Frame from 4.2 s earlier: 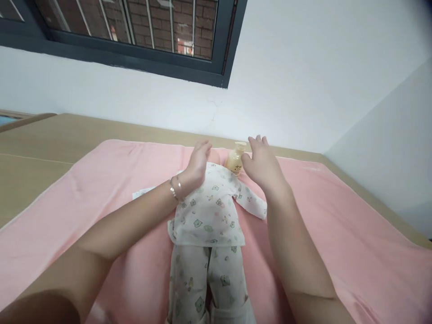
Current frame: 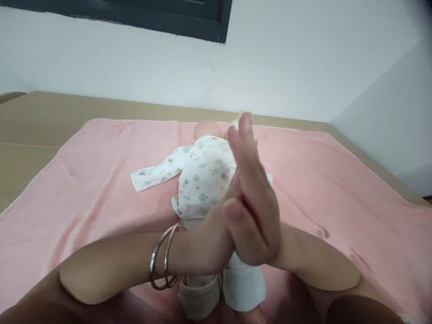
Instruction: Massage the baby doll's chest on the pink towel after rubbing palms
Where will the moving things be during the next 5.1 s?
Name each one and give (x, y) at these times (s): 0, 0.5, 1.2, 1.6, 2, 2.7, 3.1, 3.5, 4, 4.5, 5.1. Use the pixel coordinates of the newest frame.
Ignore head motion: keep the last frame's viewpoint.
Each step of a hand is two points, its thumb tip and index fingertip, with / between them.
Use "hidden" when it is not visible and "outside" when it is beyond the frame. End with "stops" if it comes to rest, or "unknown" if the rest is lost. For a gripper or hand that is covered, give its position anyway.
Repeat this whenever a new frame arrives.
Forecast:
left hand: (254, 196)/(283, 153) (213, 154)/(223, 157) (202, 151)/(202, 157) (202, 151)/(202, 157) (202, 150)/(202, 158) (206, 151)/(202, 157) (207, 157)/(206, 160) (200, 145)/(199, 155) (198, 154)/(198, 155) (203, 150)/(200, 157) (204, 148)/(199, 156)
right hand: (226, 203)/(231, 125) (216, 151)/(209, 135) (208, 164)/(203, 149) (205, 168)/(204, 151) (211, 160)/(218, 147) (213, 154)/(216, 145) (212, 154)/(215, 143) (213, 159)/(215, 153) (213, 152)/(219, 143) (214, 159)/(214, 154) (209, 161)/(215, 148)

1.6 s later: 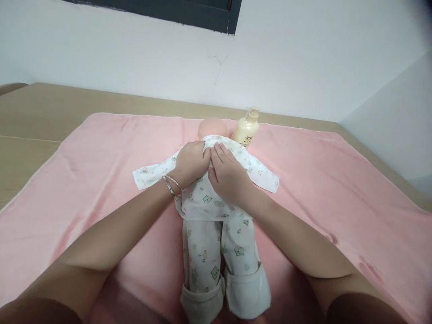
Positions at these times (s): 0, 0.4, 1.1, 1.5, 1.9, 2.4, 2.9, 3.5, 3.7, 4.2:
left hand: (207, 149)/(206, 156) (208, 148)/(206, 156) (211, 150)/(207, 155) (212, 156)/(210, 158) (205, 143)/(203, 153) (203, 152)/(203, 153) (208, 148)/(204, 156) (210, 146)/(204, 154) (211, 158)/(209, 160) (208, 148)/(206, 155)
right hand: (210, 167)/(209, 149) (216, 160)/(224, 146) (219, 153)/(222, 144) (218, 152)/(221, 141) (219, 158)/(220, 152) (218, 151)/(225, 141) (219, 158)/(220, 153) (215, 160)/(220, 146) (215, 152)/(218, 144) (215, 154)/(217, 146)

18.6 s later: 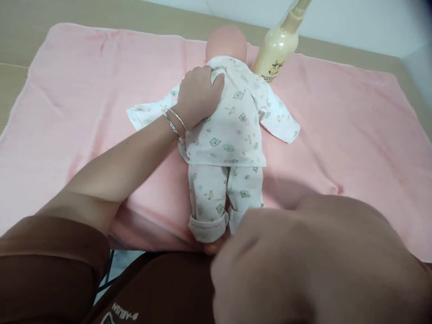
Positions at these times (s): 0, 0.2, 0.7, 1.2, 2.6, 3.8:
left hand: (217, 75)/(213, 81) (218, 75)/(213, 82) (217, 75)/(216, 84) (217, 77)/(218, 86) (218, 77)/(222, 87) (218, 76)/(217, 87)

